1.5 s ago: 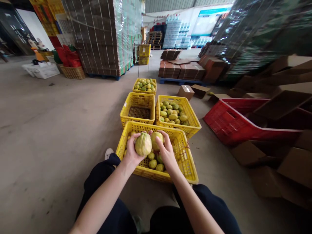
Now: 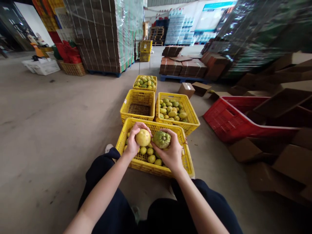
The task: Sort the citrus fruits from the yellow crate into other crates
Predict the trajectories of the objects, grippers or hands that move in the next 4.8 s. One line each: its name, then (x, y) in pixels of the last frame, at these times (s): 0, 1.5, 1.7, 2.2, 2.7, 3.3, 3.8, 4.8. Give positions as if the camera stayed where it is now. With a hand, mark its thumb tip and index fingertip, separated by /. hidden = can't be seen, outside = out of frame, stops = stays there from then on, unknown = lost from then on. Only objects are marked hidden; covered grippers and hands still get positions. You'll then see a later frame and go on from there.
small pale yellow lemon: (143, 138) (143, 130) (143, 132) (141, 132) (142, 134) (143, 132) (140, 134) (139, 133)
left hand: (140, 129)/(144, 129) (138, 125)/(146, 125) (139, 126)/(145, 126) (137, 124)/(145, 124) (141, 124)/(142, 126) (138, 124)/(144, 123) (138, 124)/(143, 125) (134, 124)/(142, 125)
right hand: (152, 140)/(161, 131) (164, 129)/(158, 135) (164, 130)/(160, 135) (164, 134)/(160, 131) (161, 131)/(158, 131) (164, 131)/(159, 131) (167, 131)/(162, 132) (164, 131)/(161, 131)

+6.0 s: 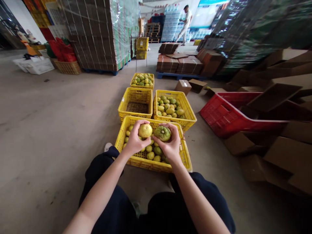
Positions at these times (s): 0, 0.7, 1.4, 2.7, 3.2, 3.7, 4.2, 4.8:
large bumpy yellow-green citrus: (163, 133) (167, 131) (161, 135) (159, 136) (160, 136) (176, 140) (178, 138) (145, 155)
small pale yellow lemon: (145, 131) (141, 125) (143, 131) (142, 132) (141, 131) (142, 147) (151, 110) (143, 109)
left hand: (151, 139)/(149, 124) (148, 129)/(141, 116) (139, 123)/(147, 127) (138, 124)/(140, 120) (138, 124)/(142, 122) (138, 134)/(140, 134) (144, 106)/(145, 106) (134, 146)/(131, 145)
right hand: (152, 138)/(165, 127) (160, 130)/(169, 126) (164, 129)/(158, 130) (163, 129)/(162, 123) (165, 130)/(163, 124) (182, 136)/(178, 128) (184, 133)/(181, 127) (148, 148)/(144, 149)

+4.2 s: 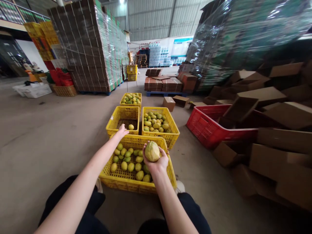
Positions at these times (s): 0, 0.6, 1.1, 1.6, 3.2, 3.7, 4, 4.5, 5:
large bumpy yellow-green citrus: (152, 152) (126, 173) hidden hidden hidden hidden hidden hidden hidden
small pale yellow lemon: (131, 127) (123, 126) (123, 126) hidden hidden hidden hidden hidden hidden
golden yellow lemon: hidden hidden hidden hidden (129, 156) (150, 152) (156, 151) (161, 155) (164, 150)
left hand: (126, 123)/(128, 123) (115, 164)/(114, 163) (112, 163)/(110, 159) (113, 165)/(112, 162) (131, 157)/(127, 156) (128, 152)/(126, 156) unknown
right hand: (156, 147)/(154, 141) (128, 166)/(125, 167) unknown

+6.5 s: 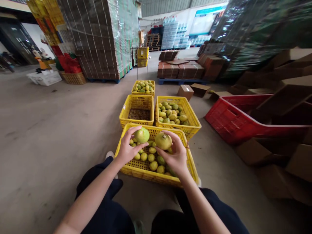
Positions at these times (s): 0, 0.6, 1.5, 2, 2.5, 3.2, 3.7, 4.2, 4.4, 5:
golden yellow lemon: (163, 141) (161, 137) (159, 147) (161, 147) (161, 147) (154, 140) (144, 138) (144, 146) (144, 149) (143, 142)
smooth green lemon: (142, 135) (143, 134) (140, 140) (137, 139) (141, 142) (146, 150) (155, 147) (161, 154) (162, 155) (161, 144)
left hand: (146, 143)/(140, 129) (145, 131)/(141, 126) (141, 130)/(145, 130) (137, 127)/(140, 128) (140, 131)/(141, 131) (148, 138)/(153, 135) (140, 129)/(145, 131) (142, 131)/(147, 139) (145, 133)/(150, 142) (139, 135)/(147, 135)
right hand: (156, 147)/(163, 132) (161, 136)/(164, 129) (160, 135)/(156, 139) (164, 134)/(158, 137) (162, 135)/(158, 137) (143, 149)/(145, 138) (150, 150)/(163, 140) (165, 139)/(160, 146) (165, 142)/(161, 147) (167, 139)/(161, 137)

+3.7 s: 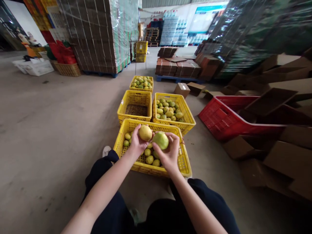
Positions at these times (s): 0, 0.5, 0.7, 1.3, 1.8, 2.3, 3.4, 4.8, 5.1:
golden yellow lemon: (145, 133) (145, 141) (146, 143) (144, 137) (141, 135) (144, 131) (140, 127) (142, 128) (141, 130)
smooth green lemon: (160, 141) (166, 148) (167, 148) (163, 138) (160, 137) (162, 133) (159, 130) (162, 129) (165, 132)
left hand: (141, 124)/(146, 126) (144, 126)/(148, 134) (146, 128)/(152, 137) (140, 130)/(147, 130) (136, 130)/(146, 131) (151, 136)/(141, 125) (138, 123)/(140, 124) (140, 121)/(149, 126) (136, 120)/(148, 127)
right hand: (152, 145)/(165, 135) (166, 135)/(161, 140) (167, 137)/(163, 141) (167, 134)/(161, 132) (162, 131)/(159, 133) (155, 135)/(164, 127) (161, 131)/(159, 127) (165, 130)/(161, 129) (169, 132)/(161, 130)

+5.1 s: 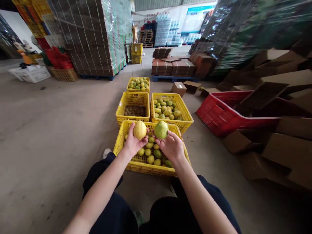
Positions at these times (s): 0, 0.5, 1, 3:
golden yellow lemon: (139, 130) (130, 130) (128, 128) hidden
smooth green lemon: (161, 130) (149, 147) (139, 112) (158, 112)
left hand: (134, 121)/(146, 126) (127, 124)/(135, 124) (123, 122)/(132, 123) (140, 148)/(138, 149)
right hand: (166, 130)/(158, 129) (150, 140)/(147, 144) (141, 112)/(140, 113) (161, 168)/(157, 164)

